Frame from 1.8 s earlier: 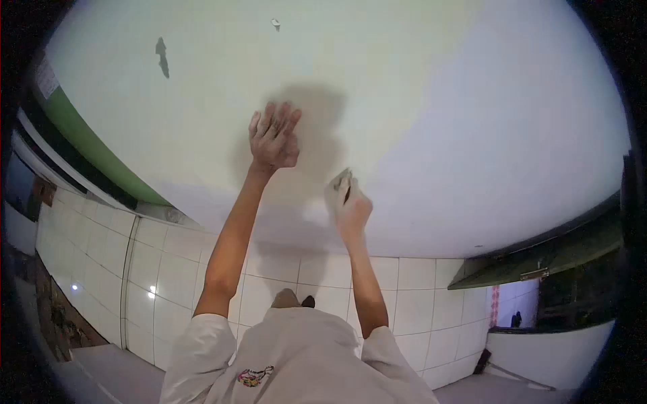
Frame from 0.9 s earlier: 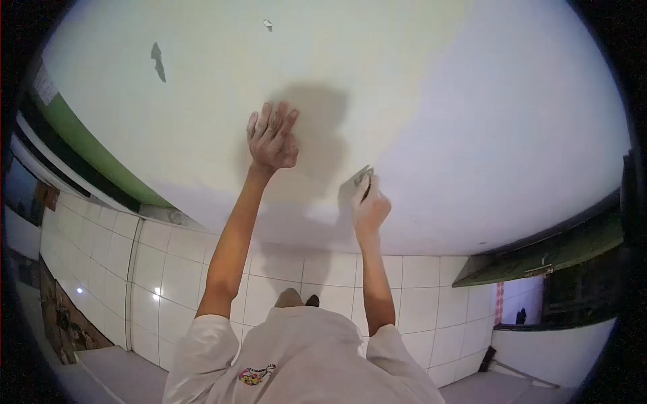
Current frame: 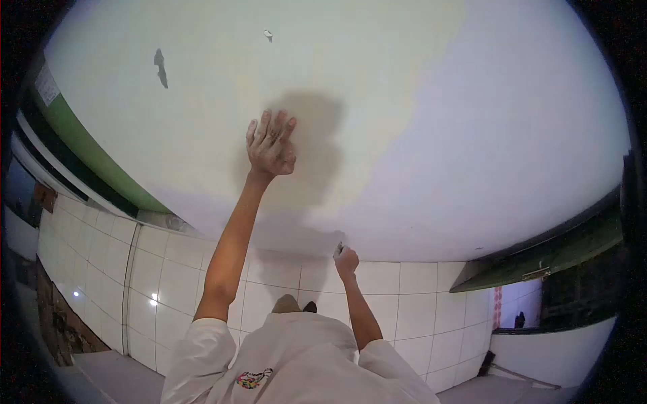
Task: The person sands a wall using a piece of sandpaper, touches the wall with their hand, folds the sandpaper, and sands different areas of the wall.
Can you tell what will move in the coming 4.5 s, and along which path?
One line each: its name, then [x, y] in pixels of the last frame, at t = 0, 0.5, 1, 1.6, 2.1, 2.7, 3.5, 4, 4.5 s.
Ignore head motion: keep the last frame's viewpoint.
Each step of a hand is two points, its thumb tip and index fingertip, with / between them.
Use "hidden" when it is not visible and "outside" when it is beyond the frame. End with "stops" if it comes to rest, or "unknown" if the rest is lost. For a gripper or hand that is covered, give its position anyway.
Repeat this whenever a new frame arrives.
folded piece of sandpaper: [340, 248] [360, 201] [342, 213] [346, 199] [348, 211] [336, 243] [336, 245] [349, 197] [345, 214]
right hand: [338, 246]/[343, 251] [364, 200]/[362, 203] [339, 215]/[343, 212] [345, 200]/[349, 195] [346, 214]/[347, 213] [338, 239]/[339, 242] [336, 241]/[340, 248] [351, 197]/[353, 194] [345, 214]/[346, 214]

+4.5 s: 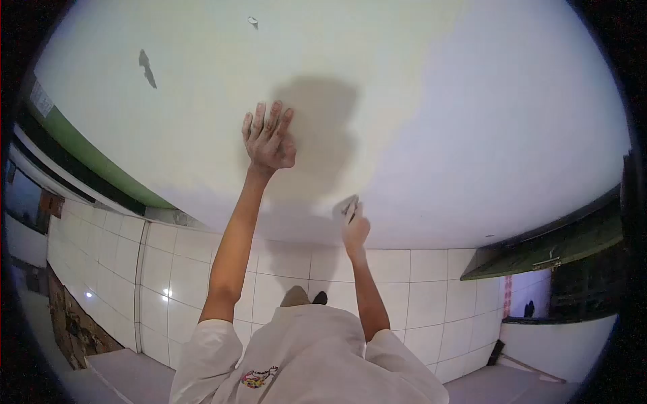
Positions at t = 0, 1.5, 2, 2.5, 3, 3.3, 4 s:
folded piece of sandpaper: [352, 206] [349, 218] [354, 192] [354, 199] [351, 204] [354, 201] [356, 209]
right hand: [352, 205]/[353, 206] [350, 219]/[351, 217] [352, 190]/[360, 189] [358, 197]/[357, 200] [351, 201]/[351, 204] [358, 201]/[356, 202] [358, 205]/[355, 208]

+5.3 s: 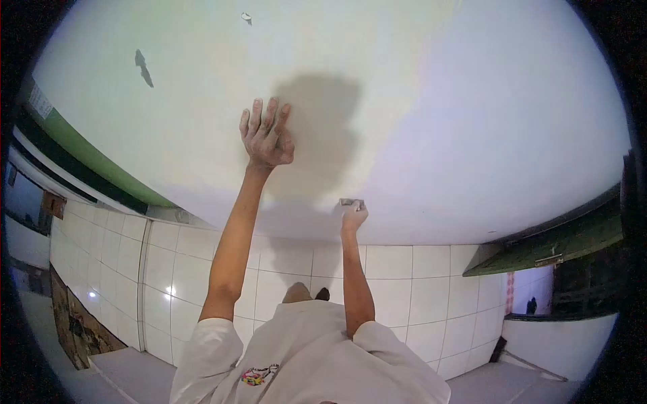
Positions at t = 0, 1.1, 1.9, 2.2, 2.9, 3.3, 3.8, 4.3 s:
folded piece of sandpaper: [352, 204] [349, 238] [471, 49] [402, 37] [344, 204] outside [358, 211] [374, 240]
left hand: [282, 131]/[287, 103] [284, 128]/[287, 101] [281, 130]/[286, 103] [285, 133]/[287, 104] [226, 215]/[228, 205] [256, 260]/[256, 254] [254, 263]/[255, 257] [356, 252]/[363, 240]
right hand: [356, 198]/[350, 201] [349, 233]/[351, 239] [480, 66]/[486, 58] [418, 62]/[409, 37] [345, 205]/[340, 196] outside [362, 218]/[359, 205] [382, 241]/[382, 233]

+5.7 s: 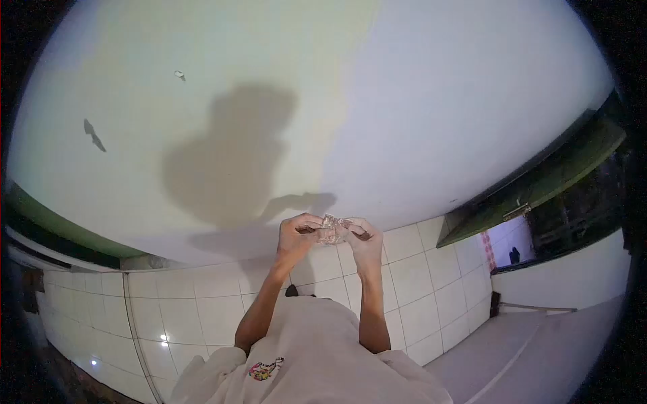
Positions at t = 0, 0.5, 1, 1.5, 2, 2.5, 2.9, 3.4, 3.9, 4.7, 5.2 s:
folded piece of sandpaper: [332, 230] [336, 227] [333, 217] [346, 206] outside [372, 6] [344, 87] outside [342, 84] outside [370, 65]
left hand: [329, 232]/[324, 224] [330, 226]/[329, 222] [331, 223]/[332, 219] [347, 217]/[347, 208] [253, 160]/[238, 145] [257, 140]/[239, 117] [256, 143]/[240, 118] [256, 145]/[240, 118] [238, 160]/[228, 135] [233, 165]/[224, 140] [237, 166]/[229, 139]
right hand: [341, 229]/[342, 223] [342, 227]/[342, 219] [344, 229]/[348, 206] [358, 218]/[357, 200] [431, 40]/outside [348, 43]/[358, 10] [335, 110]/[331, 90] outside [339, 115]/[334, 89] outside [349, 95]/[356, 68]

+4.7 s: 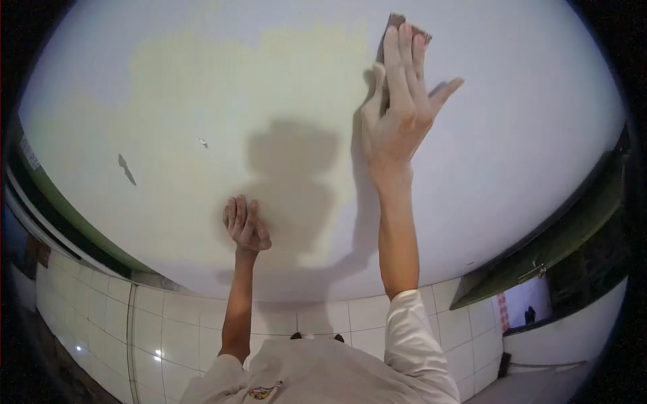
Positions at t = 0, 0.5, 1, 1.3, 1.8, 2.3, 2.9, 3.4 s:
folded piece of sandpaper: [407, 30] [388, 149] [358, 222] [378, 161] [413, 54] [370, 197] [350, 222] [407, 70]
right hand: [377, 73]/[388, 34] [367, 177]/[375, 152] [344, 237]/[347, 223] [360, 185]/[365, 162] [395, 94]/[397, 58] [352, 220]/[360, 199] [339, 239]/[343, 222] [388, 110]/[389, 70]

